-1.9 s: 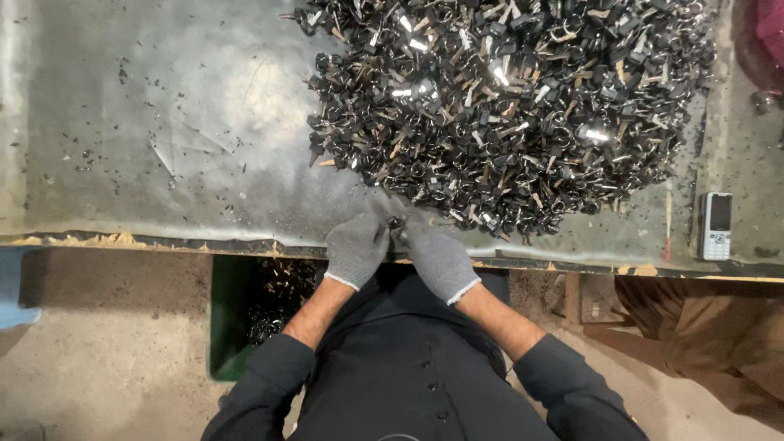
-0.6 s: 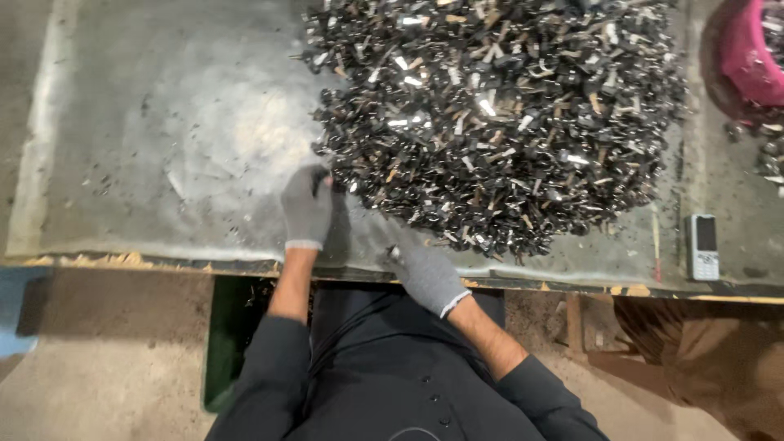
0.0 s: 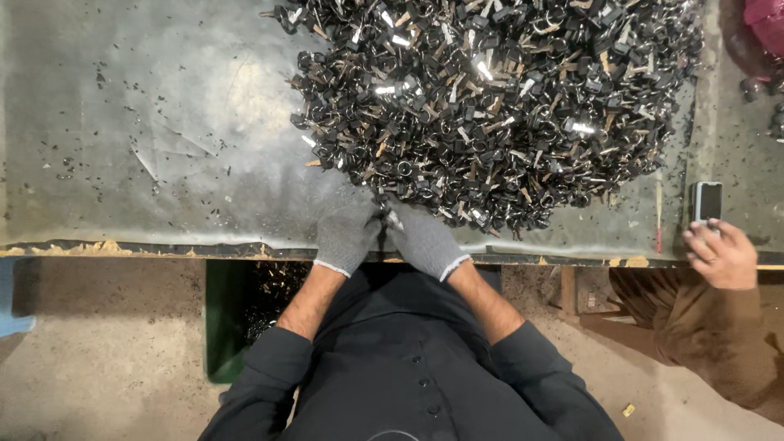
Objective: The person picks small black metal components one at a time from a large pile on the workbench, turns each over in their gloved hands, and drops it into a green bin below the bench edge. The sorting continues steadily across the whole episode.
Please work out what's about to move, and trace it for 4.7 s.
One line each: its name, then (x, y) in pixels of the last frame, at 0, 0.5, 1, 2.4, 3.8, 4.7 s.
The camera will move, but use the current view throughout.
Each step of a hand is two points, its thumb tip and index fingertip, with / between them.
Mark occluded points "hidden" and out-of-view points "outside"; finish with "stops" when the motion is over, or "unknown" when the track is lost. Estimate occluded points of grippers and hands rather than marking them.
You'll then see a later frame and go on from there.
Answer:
right hand: (386, 229)/(383, 199) (394, 218)/(400, 209) (387, 226)/(396, 198) (395, 235)/(406, 213) (391, 225)/(391, 215) (388, 227)/(388, 208)

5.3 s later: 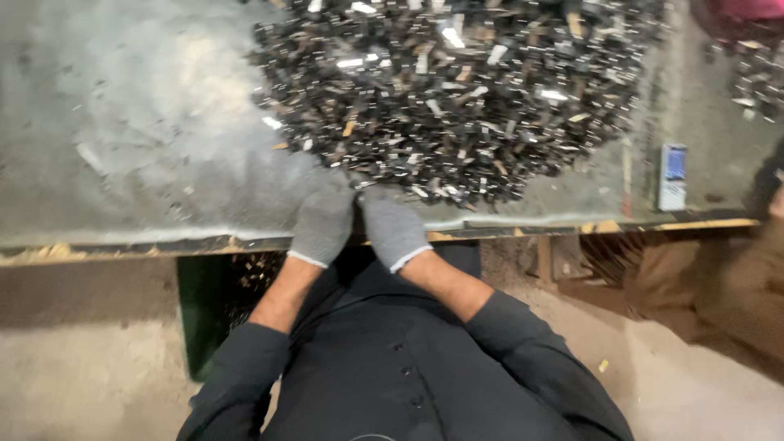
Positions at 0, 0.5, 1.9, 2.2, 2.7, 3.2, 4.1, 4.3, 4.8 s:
black-headed keys on a ring: (359, 192) (359, 196) (352, 204) (350, 197) (342, 209) hidden hidden hidden hidden
black-headed keys on a ring: hidden hidden hidden hidden hidden (323, 177) (357, 199) (347, 195) (346, 195)
left hand: (354, 194)/(357, 186) (354, 197)/(360, 187) (347, 205)/(343, 204) (346, 205)/(343, 205) (334, 216)/(322, 211) (340, 174)/(331, 175) (355, 208)/(356, 194) (347, 204)/(344, 183) (344, 202)/(344, 181)
right hand: (366, 201)/(369, 192) (368, 204)/(364, 191) (366, 214)/(365, 198) (349, 213)/(352, 178) (349, 217)/(350, 175) (349, 219)/(348, 165) (369, 222)/(379, 206) (360, 214)/(362, 194) (353, 204)/(360, 187)

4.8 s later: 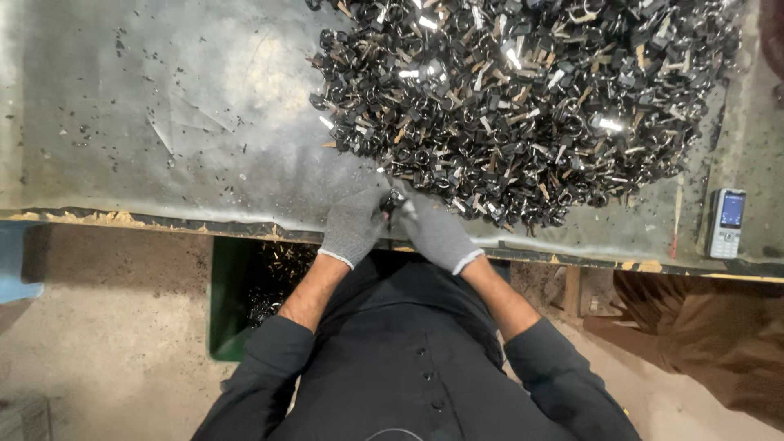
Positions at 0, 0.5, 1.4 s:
left hand: (388, 208)/(391, 187) (390, 206)/(393, 197) (392, 208)/(383, 204)
right hand: (397, 211)/(405, 194) (400, 208)/(406, 176) (403, 222)/(408, 194)

